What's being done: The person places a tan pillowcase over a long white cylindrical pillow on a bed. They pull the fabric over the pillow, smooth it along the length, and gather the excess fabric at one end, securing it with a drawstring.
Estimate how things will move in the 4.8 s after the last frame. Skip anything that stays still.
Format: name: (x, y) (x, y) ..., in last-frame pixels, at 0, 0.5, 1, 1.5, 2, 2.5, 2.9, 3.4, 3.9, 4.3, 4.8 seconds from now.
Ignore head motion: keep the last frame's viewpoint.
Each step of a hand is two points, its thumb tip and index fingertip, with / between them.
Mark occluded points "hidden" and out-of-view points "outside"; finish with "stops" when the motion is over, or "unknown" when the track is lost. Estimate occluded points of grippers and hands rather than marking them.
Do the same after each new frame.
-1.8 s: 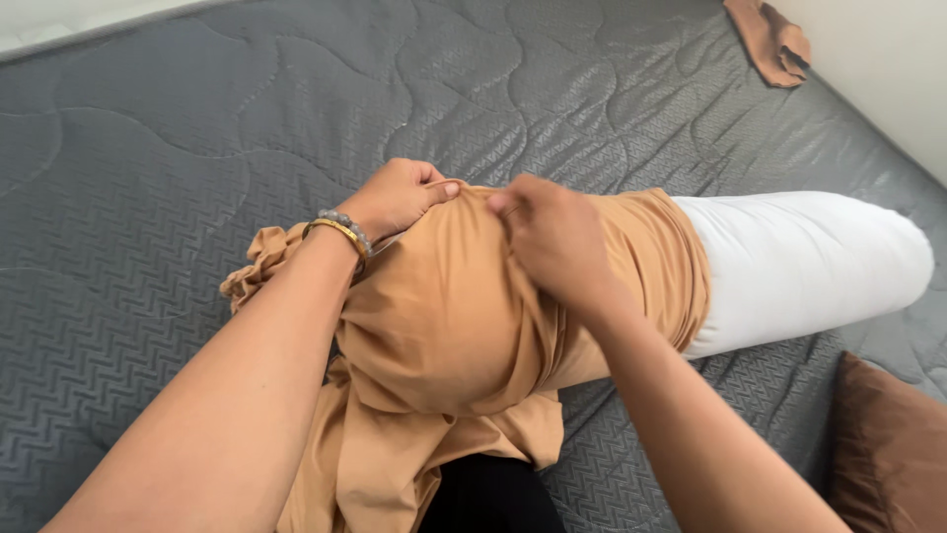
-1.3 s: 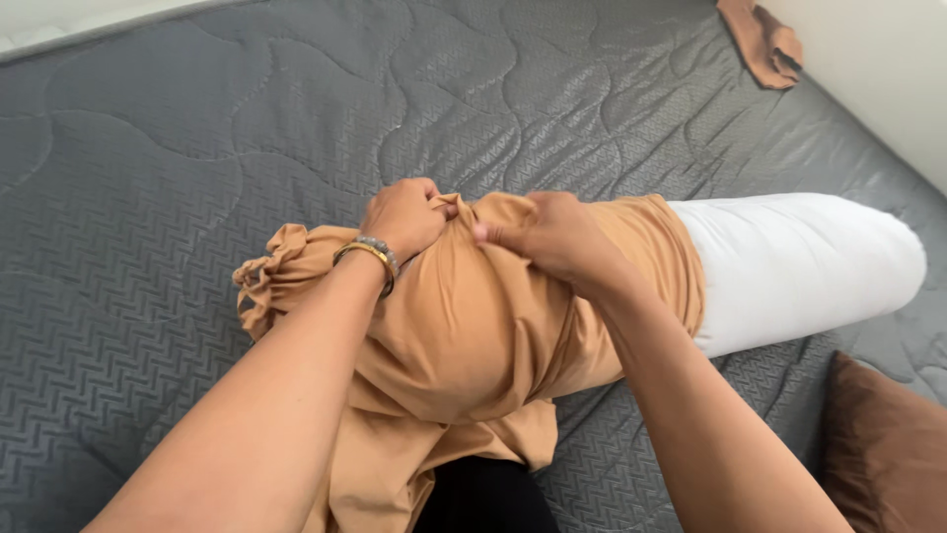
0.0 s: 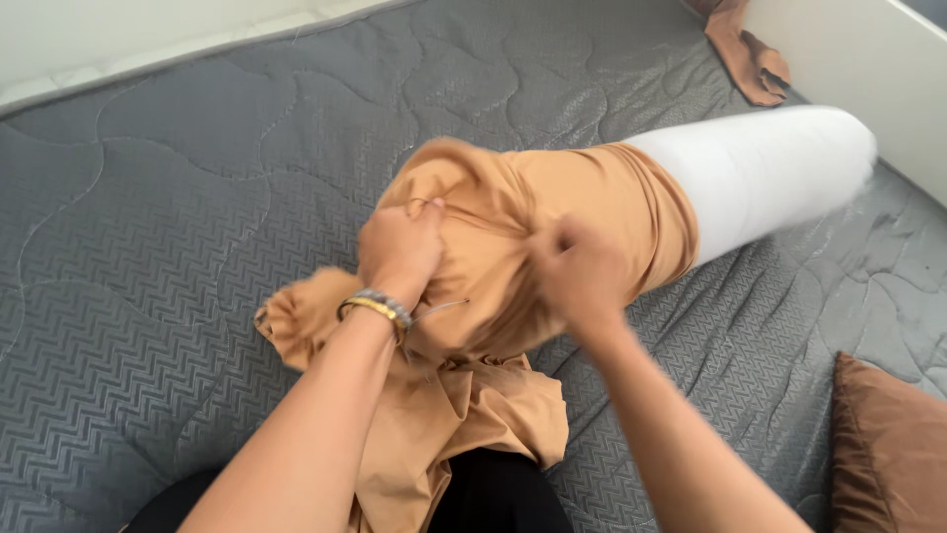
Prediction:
tan drawstring pillowcase: (503, 237) (501, 258) (512, 243) (483, 213) (483, 210) (504, 217) (506, 210) (513, 207) stops
long white cylindrical pillow: (725, 190) (693, 154) (700, 152) (689, 133) (691, 135) (695, 117) (705, 110) (705, 113) (714, 120) stops
left hand: (438, 200)/(424, 227) (426, 212)/(420, 215) (442, 189)/(430, 175) (388, 240)/(376, 234) (374, 203)/(378, 216) (395, 217)/(398, 239) (449, 262)/(361, 205) (440, 232)/(425, 242) (462, 249)/(409, 216) (398, 260)/(399, 310) (402, 216)/(394, 228)
right hand: (542, 232)/(553, 250) (524, 187)/(525, 206) (486, 290)/(522, 293) (476, 250)/(483, 263) (541, 210)/(548, 227) (540, 242)/(570, 243) (530, 228)/(544, 228) (527, 238)/(534, 242) (564, 193)/(557, 198) (492, 286)/(524, 284) (554, 275)/(552, 279)

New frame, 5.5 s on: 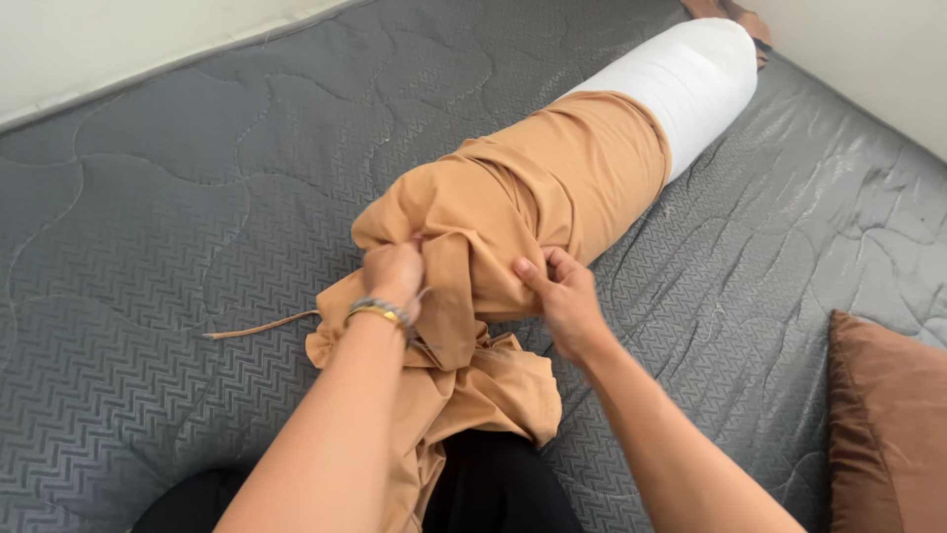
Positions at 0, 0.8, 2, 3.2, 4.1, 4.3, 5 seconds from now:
tan drawstring pillowcase: (503, 207) (466, 205) (469, 193) (467, 255) (509, 248) (528, 238) (534, 248)
long white cylindrical pillow: (678, 96) (671, 139) (667, 122) (655, 117) (678, 107) (694, 97) (712, 92)
left hand: (421, 232)/(419, 246) (346, 195)/(354, 206) (348, 182)/(357, 185) (401, 145)/(400, 151) (475, 179)/(456, 180) (479, 145)/(463, 154) (501, 202)/(480, 193)
right hand: (526, 257)/(522, 265) (547, 273)/(571, 274) (512, 262)/(521, 266) (510, 243)/(520, 247) (586, 169)/(591, 179) (588, 187)/(600, 187) (678, 136)/(680, 155)

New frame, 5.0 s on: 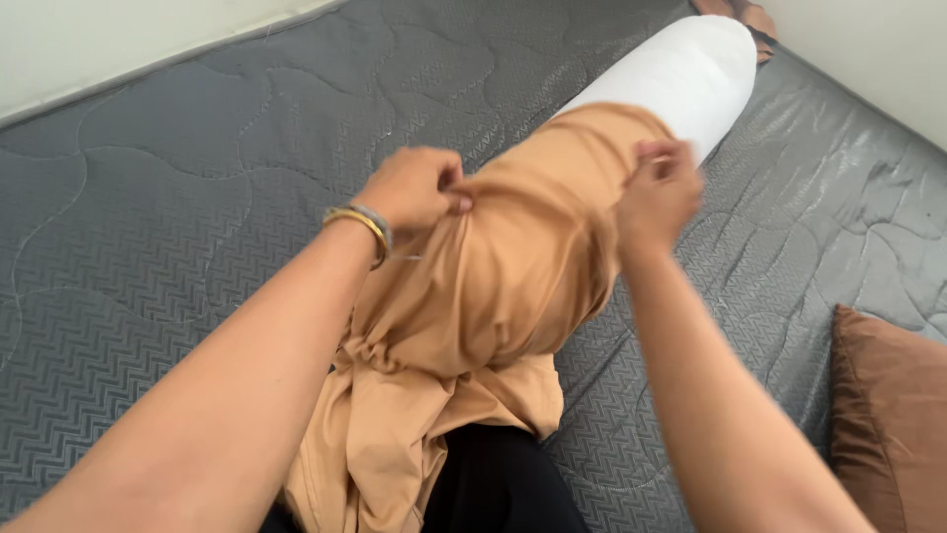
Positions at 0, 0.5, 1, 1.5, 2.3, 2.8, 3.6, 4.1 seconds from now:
tan drawstring pillowcase: (511, 244) (548, 240) (536, 259) (544, 207) (570, 229) (558, 215) (551, 134) (524, 73)
long white cylindrical pillow: (673, 89) (666, 99) (656, 102) (661, 58) (664, 80) (652, 62) (690, 13) outside
left hand: (477, 200)/(456, 191) (490, 183)/(476, 190) (458, 247)/(444, 227) (501, 141)/(482, 146) (544, 178)/(526, 191) (496, 167)/(496, 154) (553, 4)/outside (462, 42)/(449, 58)
right hand: (644, 131)/(646, 150) (539, 315)/(554, 317) (609, 324)/(612, 330) (665, 152)/(679, 158) (636, 244)/(640, 252) (609, 187)/(619, 195) (662, 108)/(673, 111) (630, 53)/(645, 58)

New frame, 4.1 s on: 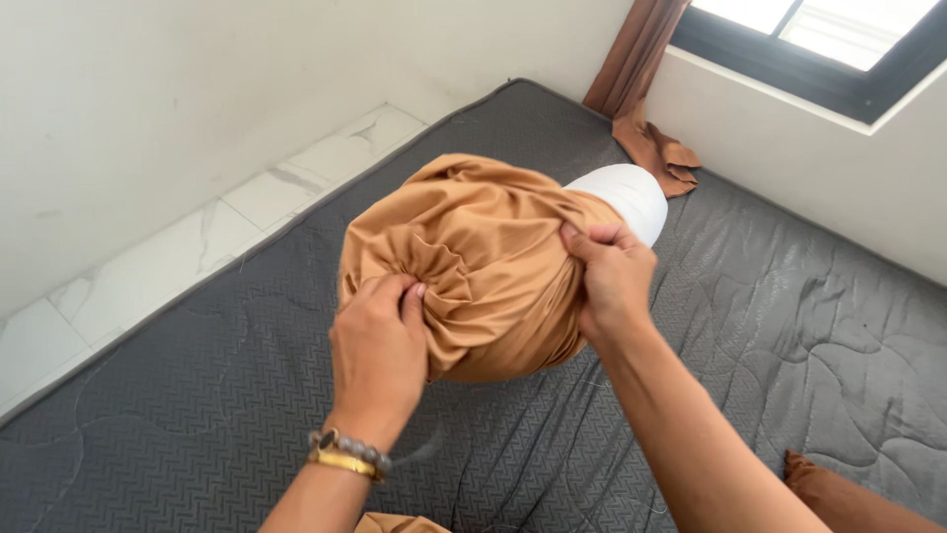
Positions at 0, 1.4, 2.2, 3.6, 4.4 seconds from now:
tan drawstring pillowcase: (481, 266) (448, 358) (344, 337) (351, 309) (322, 309)
long white cylindrical pillow: (618, 200) (539, 239) (528, 262) (515, 240) hidden
left hand: (424, 275)/(416, 278) (304, 381)/(293, 351) (245, 314)/(262, 305) (175, 239)/(211, 245) (54, 187)/(126, 211)
right hand: (570, 224)/(583, 228) (339, 312)/(346, 333) (429, 265)/(424, 289) (446, 317)/(463, 338) (471, 203)/(502, 229)

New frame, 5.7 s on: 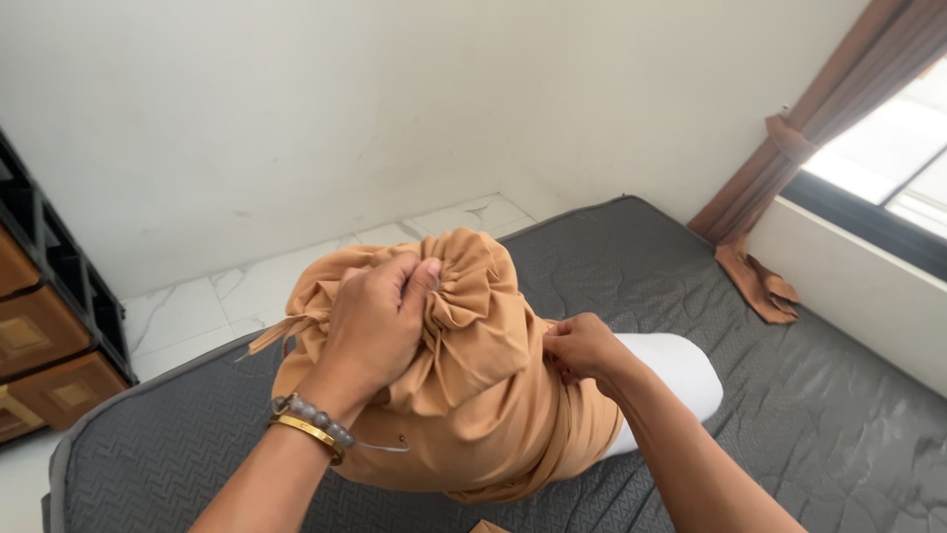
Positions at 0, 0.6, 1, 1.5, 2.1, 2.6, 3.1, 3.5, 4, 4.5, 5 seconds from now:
tan drawstring pillowcase: (466, 378) (476, 368) (502, 349) (509, 380) (446, 352) (421, 369) (426, 370) (430, 356) (433, 359) (481, 368) (507, 367)
long white cylindrical pillow: (658, 378) (686, 390) (682, 394) (700, 392) (649, 342) (634, 348) (621, 361) (625, 362) (627, 371) (663, 345) (666, 301)
left hand: (435, 258)/(422, 293) (465, 262)/(435, 312) (503, 254)/(462, 305) (530, 287)/(485, 343) (326, 238)/(334, 261) (321, 252)/(327, 276) (319, 268)/(319, 283) (320, 272)/(327, 274) (322, 264)/(331, 261) (372, 288)/(380, 288) (416, 331)/(438, 333)
right hand: (538, 338)/(542, 356) (588, 336)/(596, 346) (599, 320)/(579, 326) (593, 311)/(608, 320) (480, 354)/(477, 310) (438, 317)/(437, 314) (488, 400)/(487, 400) (439, 432)/(431, 375) (445, 446)/(439, 441) (534, 399)/(530, 421) (604, 327)/(608, 332)

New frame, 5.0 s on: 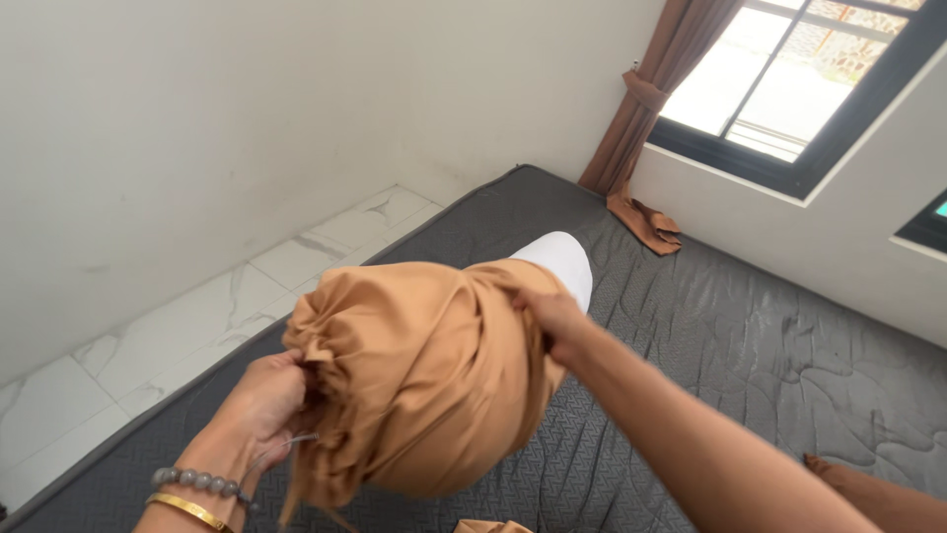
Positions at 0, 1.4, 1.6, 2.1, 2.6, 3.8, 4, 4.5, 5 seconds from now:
tan drawstring pillowcase: (429, 370) (413, 325) (422, 344) (375, 330) (347, 351) (378, 359) (377, 353) (362, 320) (365, 320)
long white cylindrical pillow: (559, 266) (545, 253) (539, 252) (526, 276) (516, 281) (523, 281) (519, 272) (518, 282) (515, 283)
left hand: (321, 363)/(348, 357) (337, 365)/(324, 369) (351, 367)/(345, 373) (268, 316)/(285, 324) (229, 346)/(260, 339) (235, 328)/(253, 346) (237, 325)/(255, 338) (259, 300)/(273, 315) (239, 277)/(249, 287)
right hand: (512, 304)/(517, 307) (476, 256)/(468, 262) (470, 261)/(465, 263) (380, 292)/(382, 252) (374, 341)/(350, 325) (467, 338)/(462, 335) (476, 324)/(472, 319) (379, 377)/(364, 356) (423, 345)/(417, 357)

